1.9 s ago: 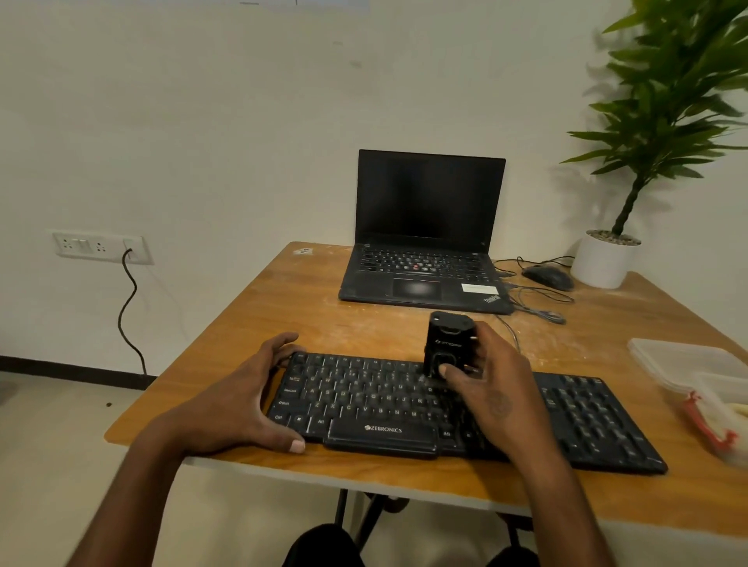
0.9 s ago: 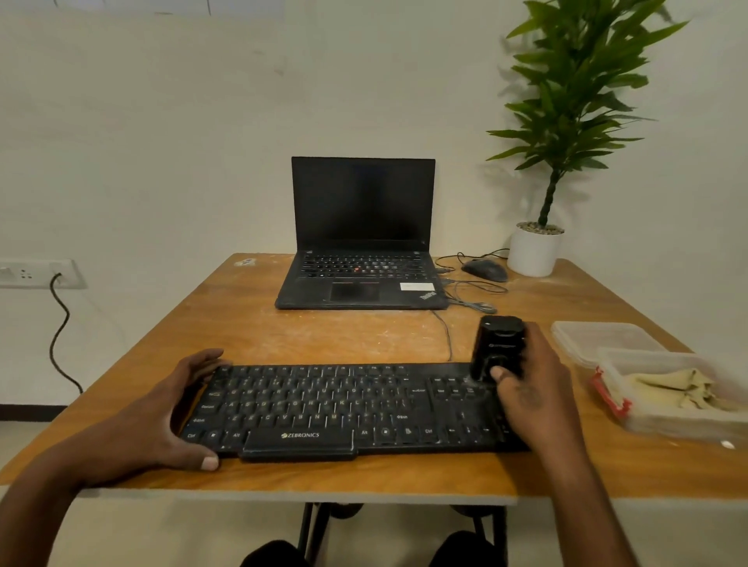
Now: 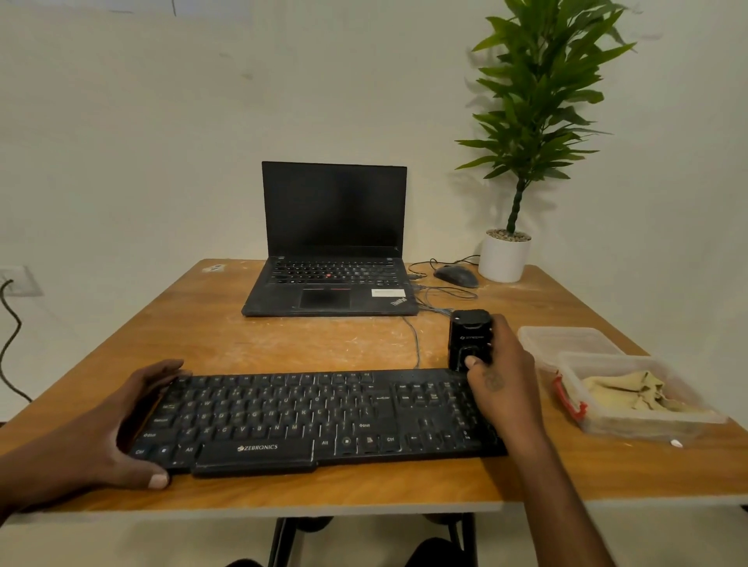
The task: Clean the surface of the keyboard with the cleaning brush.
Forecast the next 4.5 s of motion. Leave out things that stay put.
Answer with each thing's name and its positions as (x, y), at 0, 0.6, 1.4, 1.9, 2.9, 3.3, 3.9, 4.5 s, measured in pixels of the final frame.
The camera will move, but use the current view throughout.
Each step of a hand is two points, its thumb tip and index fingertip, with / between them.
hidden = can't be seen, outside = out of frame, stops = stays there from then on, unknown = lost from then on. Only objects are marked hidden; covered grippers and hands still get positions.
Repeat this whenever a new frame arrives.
black cleaning brush: (470, 341) (422, 341) (427, 340) (433, 342) (411, 374) (354, 340) (307, 344) (256, 347)
right hand: (470, 361)/(470, 327) (420, 360)/(423, 323) (428, 360)/(428, 318) (434, 363)/(434, 318) (418, 400)/(407, 354) (353, 356)/(356, 324) (308, 364)/(317, 319) (259, 364)/(264, 325)

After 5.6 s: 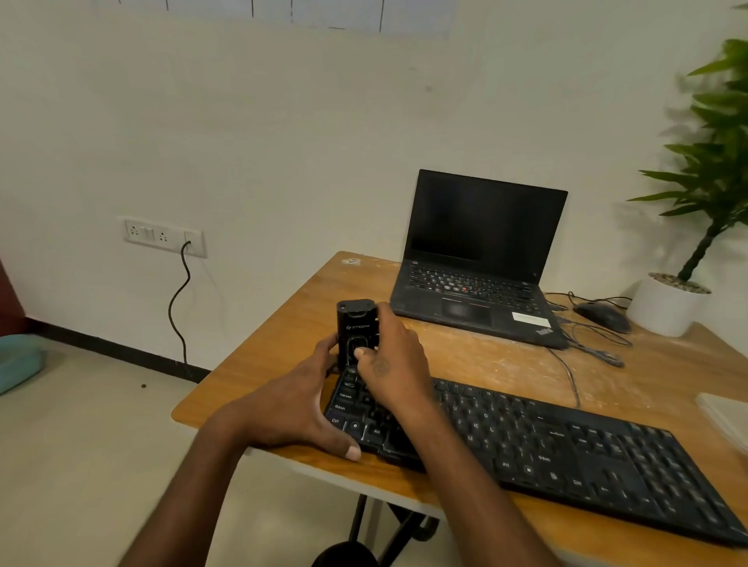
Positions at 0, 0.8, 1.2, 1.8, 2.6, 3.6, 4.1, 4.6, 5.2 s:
black cleaning brush: (358, 332) (343, 376) (384, 386) (459, 388) (597, 373) (694, 424) (660, 426) (667, 432) (659, 427)
left hand: (360, 456)/(356, 325) (348, 451)/(344, 324) (353, 452)/(353, 326) (356, 453)/(360, 334) (567, 411)/(552, 333) (632, 459)/(637, 373) (608, 464)/(609, 387) (604, 417)/(609, 379) (601, 412)/(596, 377)
right hand: (362, 350)/(365, 314) (343, 394)/(349, 352) (371, 403)/(381, 359) (449, 398)/(482, 358) (586, 360)/(632, 343) (689, 397)/(747, 384) (653, 405)/(697, 389) (652, 415)/(688, 391) (647, 415)/(679, 387)

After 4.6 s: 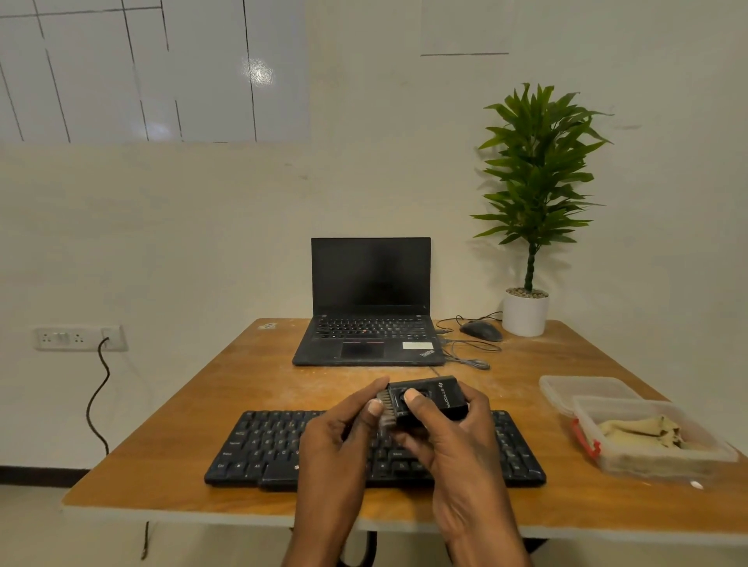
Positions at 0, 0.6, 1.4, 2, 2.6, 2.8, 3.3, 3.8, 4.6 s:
black cleaning brush: (423, 402) (420, 400) (418, 398) (421, 404) (418, 410) (421, 411) (433, 408) (557, 425) (698, 507)
left hand: (381, 402)/(386, 374) (380, 399)/(381, 375) (383, 405)/(383, 378) (407, 435)/(391, 383) (409, 446)/(395, 392) (412, 449)/(398, 396) (419, 441)/(406, 392) (546, 453)/(529, 401) (701, 526)/(666, 481)
right hand: (407, 392)/(440, 371) (405, 393)/(437, 370) (399, 400)/(434, 366) (406, 400)/(434, 381) (401, 409)/(430, 384) (407, 406)/(435, 383) (430, 399)/(449, 383) (561, 410)/(580, 400) (703, 487)/(731, 489)

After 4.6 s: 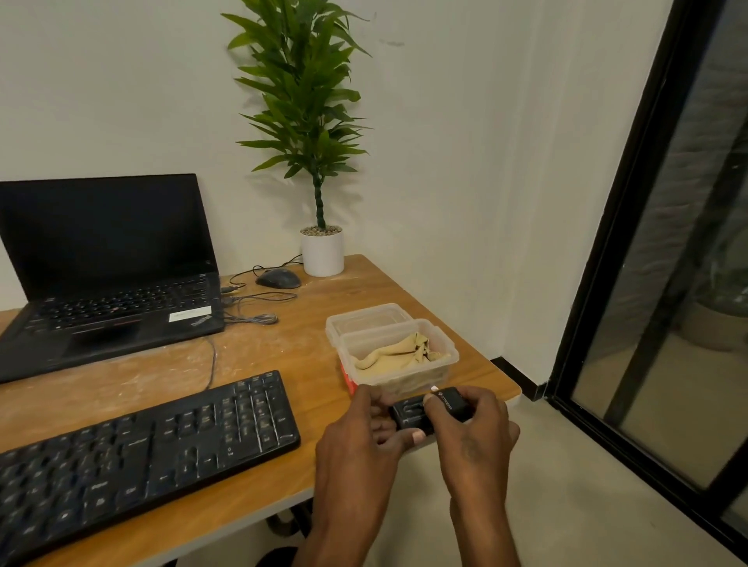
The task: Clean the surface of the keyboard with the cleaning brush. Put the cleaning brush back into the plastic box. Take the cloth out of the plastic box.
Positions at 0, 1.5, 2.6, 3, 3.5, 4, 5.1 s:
beige cloth: (395, 355) (395, 355) (307, 340) (118, 411) outside outside outside
left hand: (423, 435)/(398, 405) (359, 343)/(356, 324) (267, 306)/(270, 320) (84, 370)/(123, 367) outside outside outside
right hand: (431, 396)/(450, 389) (422, 331)/(414, 330) (332, 283)/(347, 259) (118, 375)/(106, 355) outside outside (143, 535)/(171, 392)

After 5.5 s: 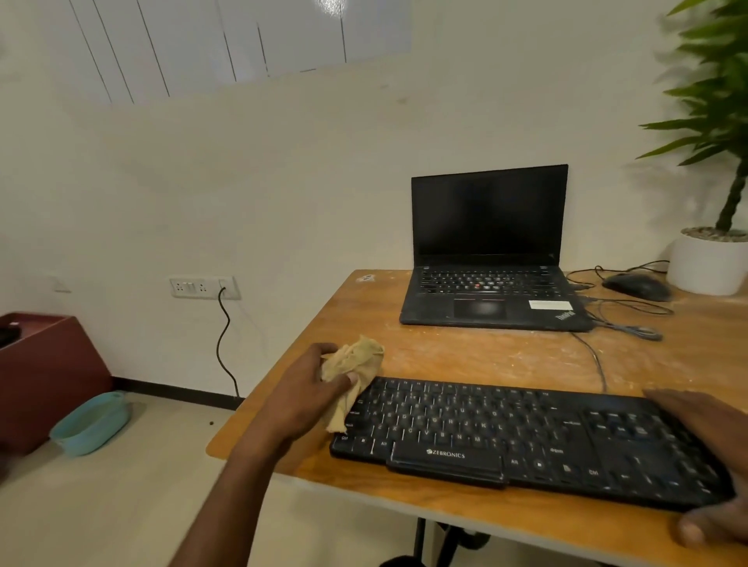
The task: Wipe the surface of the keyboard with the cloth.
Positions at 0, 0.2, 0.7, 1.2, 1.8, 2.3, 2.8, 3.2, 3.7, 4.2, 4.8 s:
beige cloth: (352, 374) (369, 385) (384, 372) (391, 379) (367, 382) (390, 386) (413, 411) (383, 420) (364, 428) (351, 455) (345, 443)
left hand: (352, 374)/(343, 349) (379, 395)/(359, 369) (375, 369)/(371, 363) (378, 379)/(391, 362) (355, 377)/(374, 374) (377, 383)/(395, 374) (393, 398)/(419, 388) (375, 417)/(389, 401) (341, 419)/(367, 409) (332, 447)/(363, 441) (325, 432)/(355, 430)

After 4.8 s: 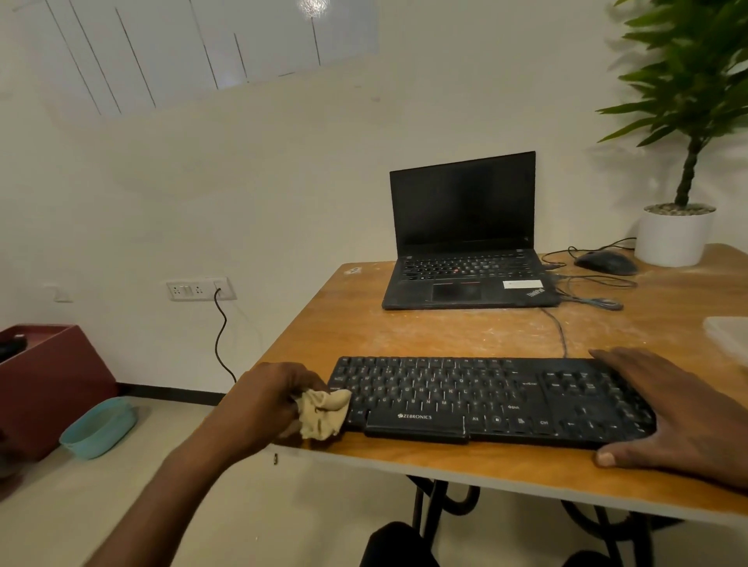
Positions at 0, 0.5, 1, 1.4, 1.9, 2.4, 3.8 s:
beige cloth: (323, 413) (361, 395) (396, 386) (349, 378) (348, 360) (398, 353) (347, 383)
left hand: (304, 405)/(330, 400) (339, 381)/(365, 374) (376, 375)/(396, 361) (335, 374)/(350, 363) (333, 359)/(350, 350) (389, 348)/(400, 334) (325, 379)/(347, 365)

